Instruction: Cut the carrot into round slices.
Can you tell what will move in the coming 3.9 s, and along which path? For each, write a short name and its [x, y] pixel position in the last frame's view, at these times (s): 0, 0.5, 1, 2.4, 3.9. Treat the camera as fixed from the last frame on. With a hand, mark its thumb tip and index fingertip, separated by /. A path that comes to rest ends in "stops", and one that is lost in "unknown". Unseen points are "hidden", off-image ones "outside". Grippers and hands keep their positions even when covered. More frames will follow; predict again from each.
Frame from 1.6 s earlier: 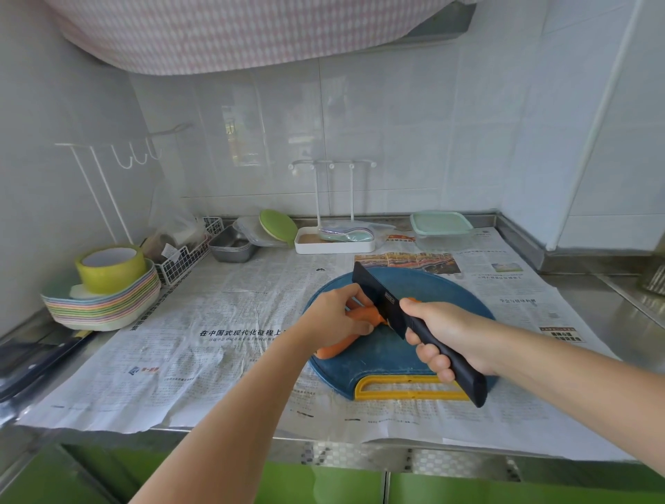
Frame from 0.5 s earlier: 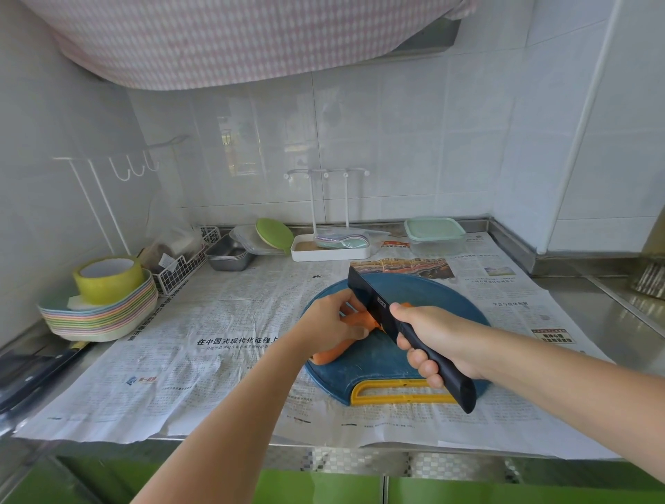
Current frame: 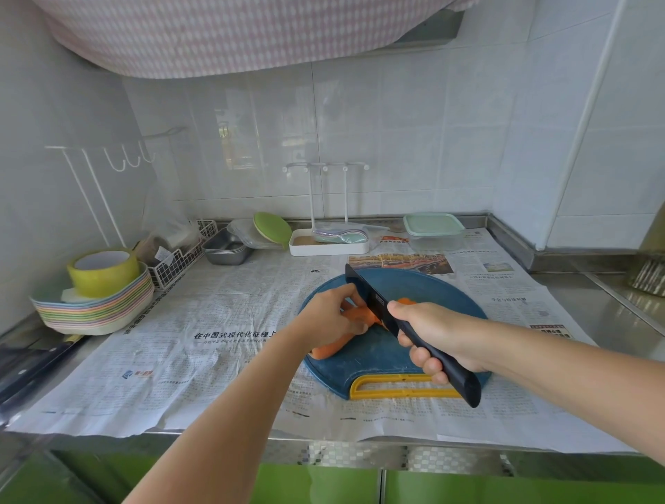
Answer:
black kitchen knife: [399, 324] [396, 323] [388, 332] [399, 319] [392, 327]
right hand: [387, 305]/[406, 343] [384, 306]/[403, 343] [379, 320]/[394, 357] [387, 300]/[403, 339] [381, 310]/[396, 345]

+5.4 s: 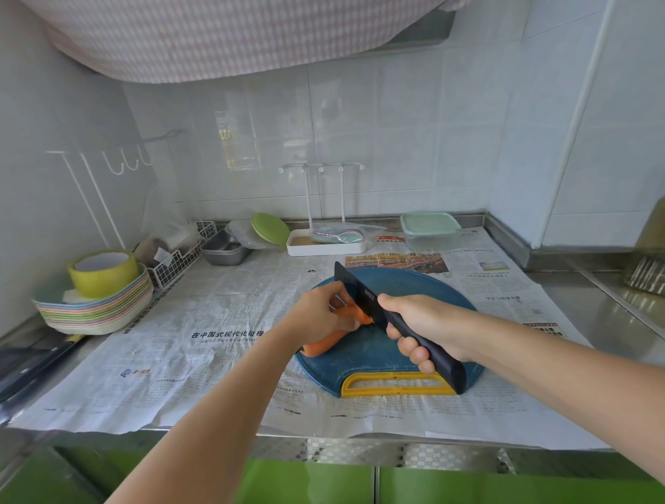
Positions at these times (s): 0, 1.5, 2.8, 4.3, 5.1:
black kitchen knife: [389, 317] [379, 332] [391, 317] [378, 325] [379, 331]
right hand: [378, 299]/[393, 336] [367, 317]/[381, 352] [380, 299]/[396, 338] [369, 306]/[384, 341] [369, 315]/[381, 350]

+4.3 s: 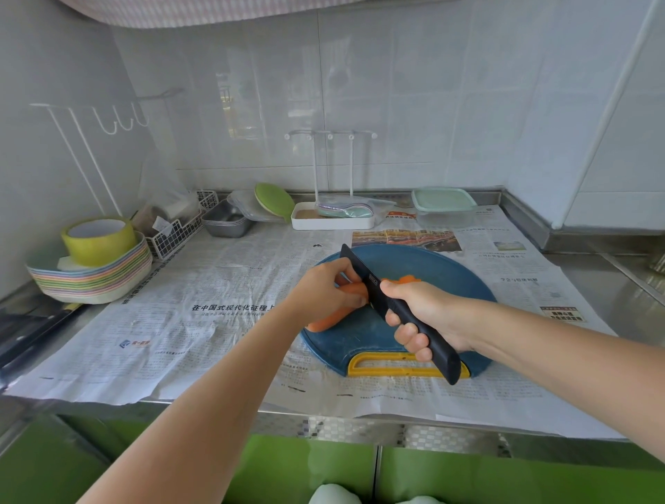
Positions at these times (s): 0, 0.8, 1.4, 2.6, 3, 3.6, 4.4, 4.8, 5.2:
black kitchen knife: [390, 303] [390, 310] [401, 292] [399, 296] [393, 302] [389, 306] [398, 307] [396, 298] [398, 298]
right hand: [380, 284]/[395, 321] [380, 293]/[391, 330] [392, 271]/[409, 312] [389, 278]/[406, 314] [384, 283]/[400, 319] [378, 289]/[393, 326] [390, 287]/[404, 325] [385, 277]/[399, 317] [388, 278]/[402, 318]

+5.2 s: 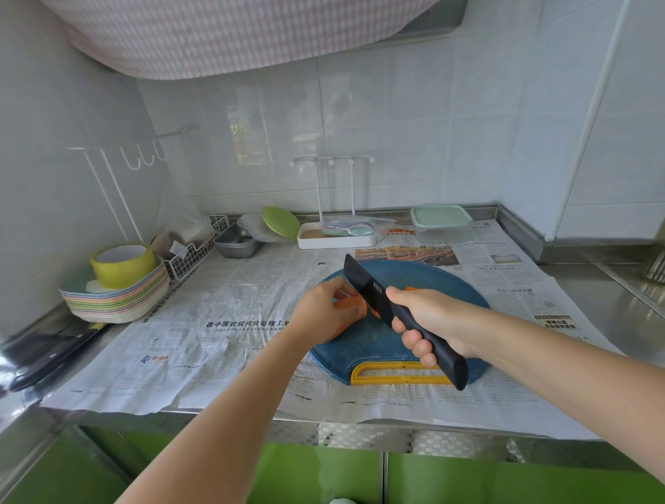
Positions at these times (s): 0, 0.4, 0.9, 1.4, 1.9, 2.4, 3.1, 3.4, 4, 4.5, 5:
black kitchen knife: [394, 310] [394, 309] [394, 305] [393, 311] [388, 314] [383, 318] [394, 317] [393, 310] stops
right hand: [385, 291]/[397, 328] [385, 290]/[397, 328] [384, 286]/[400, 323] [382, 293]/[398, 327] [379, 296]/[392, 330] [373, 301]/[385, 335] [386, 299]/[396, 336] [383, 290]/[396, 327] [384, 288]/[396, 327] [382, 288]/[396, 326] [379, 293]/[392, 328]

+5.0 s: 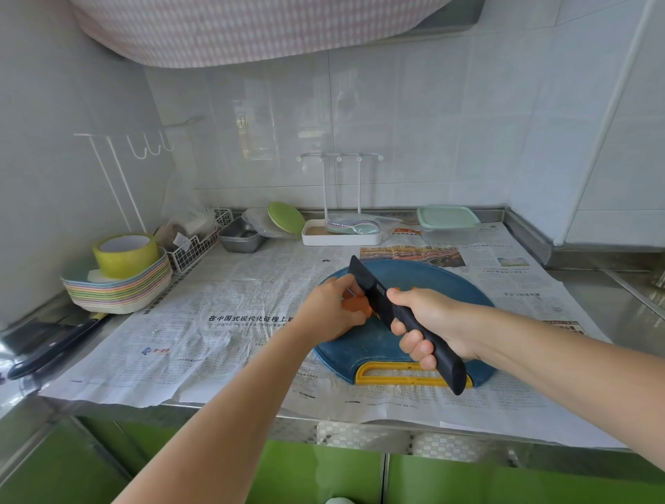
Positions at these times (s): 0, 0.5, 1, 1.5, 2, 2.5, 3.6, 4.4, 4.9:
black kitchen knife: [396, 311] [389, 316] [379, 323] [397, 312] [396, 309] [394, 310] [383, 317] [396, 327] [406, 314]
right hand: [386, 292]/[400, 328] [379, 299]/[391, 334] [372, 307]/[383, 345] [389, 293]/[400, 331] [387, 289]/[401, 327] [385, 292]/[399, 328] [373, 302]/[384, 337] [392, 307]/[400, 345] [397, 290]/[409, 330]

